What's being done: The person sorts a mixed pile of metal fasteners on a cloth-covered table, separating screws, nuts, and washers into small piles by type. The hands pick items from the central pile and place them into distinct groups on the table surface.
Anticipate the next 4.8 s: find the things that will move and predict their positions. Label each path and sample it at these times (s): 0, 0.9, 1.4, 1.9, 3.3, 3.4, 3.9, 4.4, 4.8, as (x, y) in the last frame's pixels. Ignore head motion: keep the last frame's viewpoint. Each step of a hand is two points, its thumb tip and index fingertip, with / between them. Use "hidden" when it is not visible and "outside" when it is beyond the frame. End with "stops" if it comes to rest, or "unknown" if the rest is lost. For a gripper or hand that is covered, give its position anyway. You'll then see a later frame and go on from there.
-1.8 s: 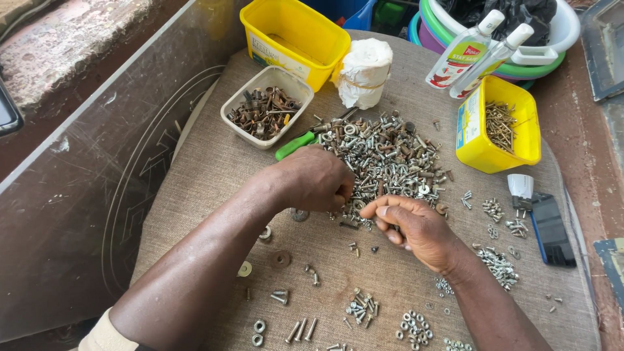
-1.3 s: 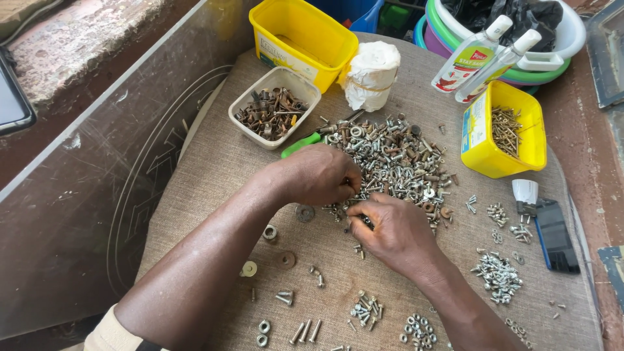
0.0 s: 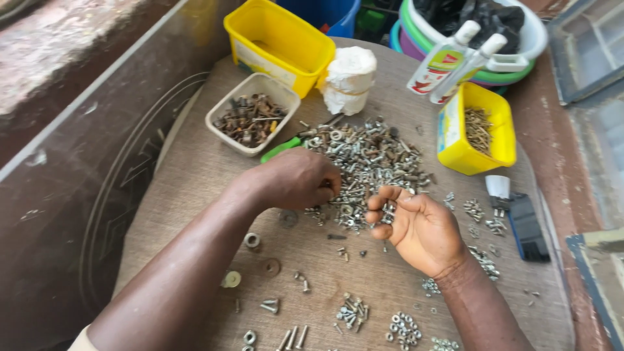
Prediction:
bunch of small silver screws: (387, 214) (507, 248) hidden hidden hidden hidden hidden hidden hidden
left hand: (334, 195)/(334, 194) (330, 186)/(330, 192) (331, 189)/(333, 191) (332, 184)/(337, 192) (336, 200)/(335, 209) (338, 201)/(338, 208) (354, 204)/(366, 201) (346, 194)/(374, 182) (337, 174)/(353, 175)
right hand: (402, 199)/(382, 192) (507, 250)/(494, 235) (481, 257)/(468, 238) (466, 244)/(464, 233) (483, 263)/(481, 263) (482, 259)/(483, 257) (390, 234)/(388, 219) (377, 210)/(374, 199) (493, 226)/(490, 215)

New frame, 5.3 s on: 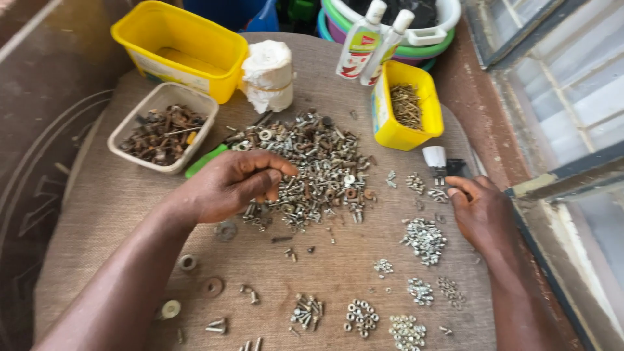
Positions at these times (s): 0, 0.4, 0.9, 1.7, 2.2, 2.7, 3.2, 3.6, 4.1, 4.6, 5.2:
left hand: (273, 175)/(291, 175) (251, 138)/(272, 135) (231, 126)/(255, 125) (241, 139)/(259, 140) (239, 146)/(253, 144) (239, 145)/(252, 144) (247, 142)/(259, 137) (245, 143)/(255, 140) (247, 147)/(256, 144) stops
right hand: (451, 190)/(445, 179) (388, 198)/(382, 188) (264, 224)/(263, 219) (262, 223)/(259, 218) (395, 192)/(391, 180) (416, 181)/(410, 169) (315, 218)/(304, 215) (298, 223)/(290, 216) (296, 218)/(287, 214) (307, 298)/(300, 291) (316, 231)/(313, 226)

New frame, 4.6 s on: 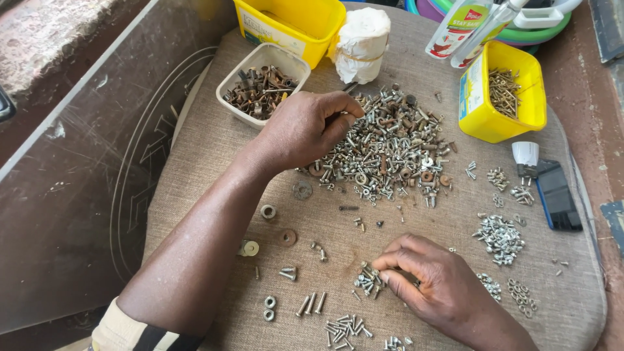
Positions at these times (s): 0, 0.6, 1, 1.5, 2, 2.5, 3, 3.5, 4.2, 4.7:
short silver bolt: hidden hidden hidden hidden hidden (467, 201) (493, 274) (521, 350) stops
left hand: (349, 119)/(360, 115) (347, 117)/(356, 113) (347, 116)/(352, 115) (344, 118)/(351, 117) (344, 122)/(352, 121) (346, 127)/(354, 122) (347, 127)/(354, 123) (344, 129)/(350, 124) (346, 130)/(350, 127) (357, 129)/(363, 126)
right hand: (381, 275)/(373, 266) (394, 212)/(390, 207) (367, 200)/(363, 195) (400, 203)/(387, 191) (373, 202)/(373, 203) (479, 198)/(474, 196) (598, 262)/(566, 265) outside/(566, 334) outside/(539, 308) (558, 332)/(537, 305)

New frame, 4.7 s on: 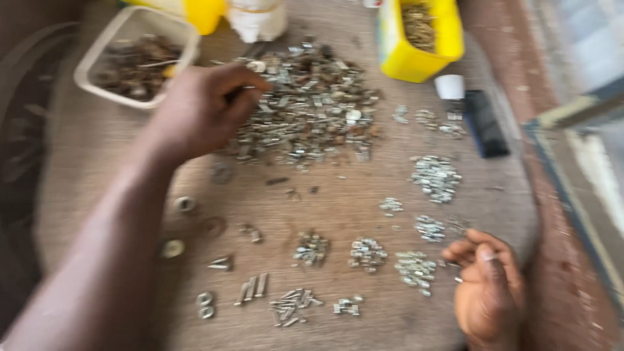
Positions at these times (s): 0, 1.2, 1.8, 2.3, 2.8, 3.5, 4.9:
short silver bolt: (458, 280) (449, 263) (464, 260) hidden hidden hidden hidden
left hand: (256, 94)/(264, 90) (251, 76)/(262, 73) (188, 29)/(200, 16) (171, 36)/(179, 25) (173, 42)/(178, 25) (176, 51)/(184, 35) (206, 70)/(218, 65)
right hand: (492, 257)/(473, 236) (456, 270)/(452, 250) (468, 263)/(464, 245) (395, 215)/(388, 204) (313, 180)/(304, 170) (291, 176)/(299, 179) (372, 162)/(365, 159)

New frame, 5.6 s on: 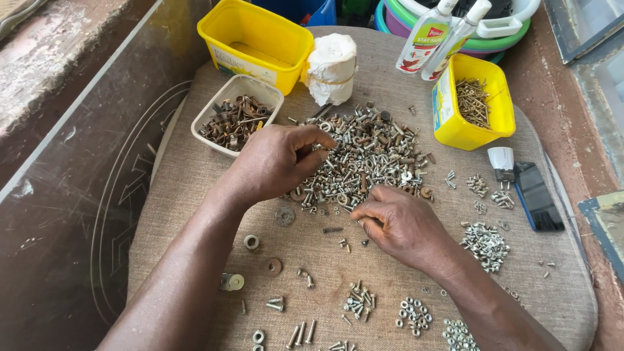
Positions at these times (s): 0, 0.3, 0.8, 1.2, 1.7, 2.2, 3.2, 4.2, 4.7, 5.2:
left hand: (323, 153)/(332, 145) (332, 170)/(340, 166) (338, 204)/(340, 208) (335, 205)/(336, 209) (336, 207)/(339, 212) (335, 204)/(333, 212) (430, 272)/(413, 273) (428, 257)/(417, 258) (416, 254)/(404, 264) (319, 225)/(316, 221)
right hand: (365, 217)/(357, 217) (368, 223)/(362, 223) (367, 226)/(362, 224) (370, 223)/(367, 224) (361, 227)/(363, 228) (387, 221)/(397, 221) (456, 262)/(452, 268) (456, 259)/(450, 261) (436, 259)/(432, 254) (380, 228)/(375, 222)

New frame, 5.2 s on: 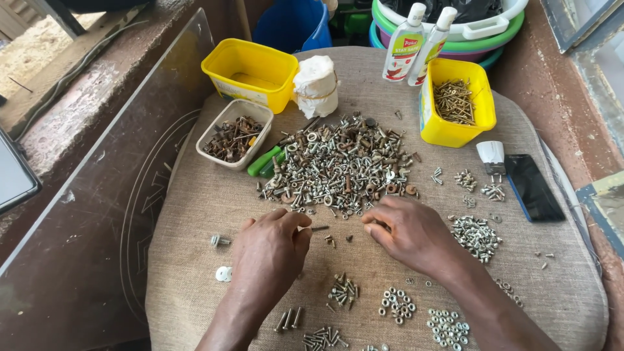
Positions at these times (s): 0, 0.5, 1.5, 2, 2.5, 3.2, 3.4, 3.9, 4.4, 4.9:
small silver washer: hidden hidden hidden hidden hidden (415, 253) (423, 265) (423, 267) (418, 264) (407, 280)
small silver screw: hidden hidden (486, 240) (465, 261) (469, 272) (457, 265) (439, 268) (425, 268) (422, 263) (409, 279)
left hand: (307, 228)/(307, 225) (312, 227)/(311, 241) (345, 223)/(343, 229) (354, 222)/(354, 223) (340, 211)/(344, 236) (408, 250)/(407, 262) (418, 259)/(417, 269) (421, 261)/(423, 271) (410, 266)/(423, 267) (402, 284)/(404, 279)
right hand: (371, 230)/(368, 225) (372, 218)/(372, 219) (494, 243)/(485, 247) (475, 260)/(467, 266) (477, 271)/(471, 278) (471, 270)/(456, 272) (451, 270)/(437, 273) (438, 268)/(424, 275) (432, 265)/(419, 269) (417, 278)/(410, 285)

